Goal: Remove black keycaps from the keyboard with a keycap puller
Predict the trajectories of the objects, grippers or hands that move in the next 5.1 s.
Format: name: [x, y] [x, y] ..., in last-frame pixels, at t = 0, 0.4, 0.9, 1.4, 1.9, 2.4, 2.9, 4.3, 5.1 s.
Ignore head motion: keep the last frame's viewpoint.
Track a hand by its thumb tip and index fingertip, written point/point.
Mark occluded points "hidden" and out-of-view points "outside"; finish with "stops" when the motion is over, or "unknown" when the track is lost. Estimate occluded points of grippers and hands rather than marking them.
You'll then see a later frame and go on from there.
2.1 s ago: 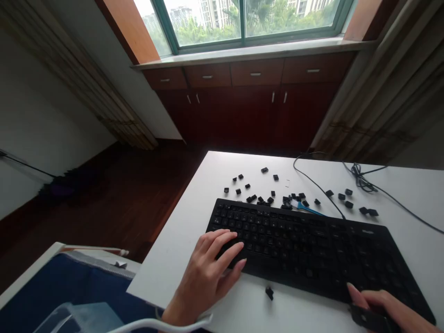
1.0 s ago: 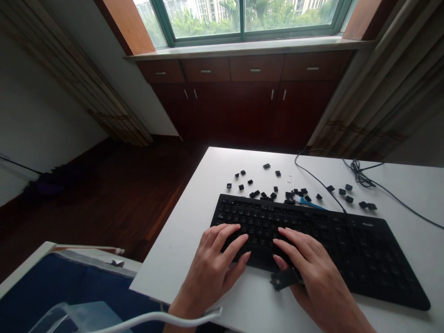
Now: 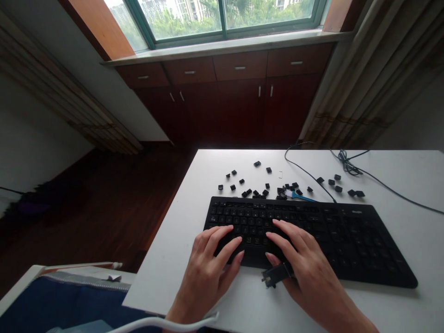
left hand: [234, 253]/[242, 238] [234, 253]/[240, 235] [234, 253]/[240, 236] [233, 252]/[240, 234] [233, 249]/[239, 233] [233, 250]/[240, 233] [239, 203]/[241, 192] [230, 166]/[231, 166] [239, 172]/[241, 172]

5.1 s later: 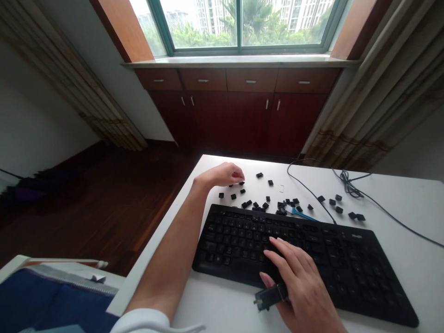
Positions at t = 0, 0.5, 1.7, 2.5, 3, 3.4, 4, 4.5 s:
left hand: [242, 181]/[244, 182] [239, 176]/[241, 177] [231, 189]/[229, 185] [231, 190]/[230, 183] [232, 183]/[229, 180] [246, 194]/[244, 189] [248, 189]/[248, 191] [251, 192]/[248, 190]

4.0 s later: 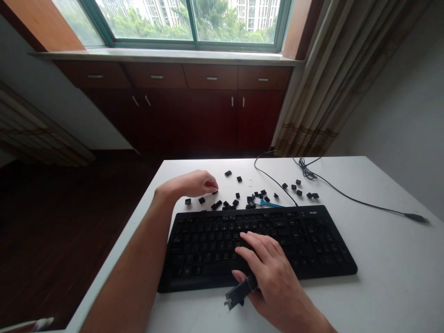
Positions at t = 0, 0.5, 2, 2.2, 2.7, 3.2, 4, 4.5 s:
black keycap: [226, 204] [226, 204] [230, 204] [230, 203] [233, 199] [235, 197] [230, 198] [230, 198]
left hand: [216, 191]/[217, 193] [220, 193]/[217, 191] [228, 208]/[231, 201] [228, 205]/[233, 200] [231, 200]/[231, 199] [242, 203]/[243, 200] [237, 189]/[242, 193] [236, 194]/[241, 194]

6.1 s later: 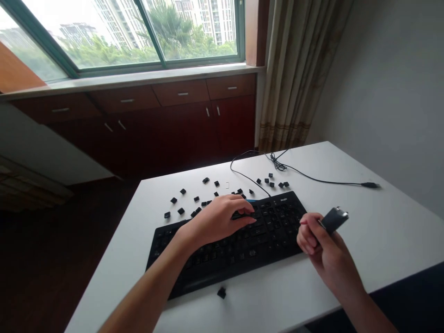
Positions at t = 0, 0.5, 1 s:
long black keycap puller: [329, 225] [339, 236] [325, 216]
left hand: [253, 220]/[254, 214] [290, 242]/[288, 232] [295, 245]/[292, 225]
right hand: [310, 220]/[305, 228] [316, 226]/[304, 221] [302, 217]/[301, 212]

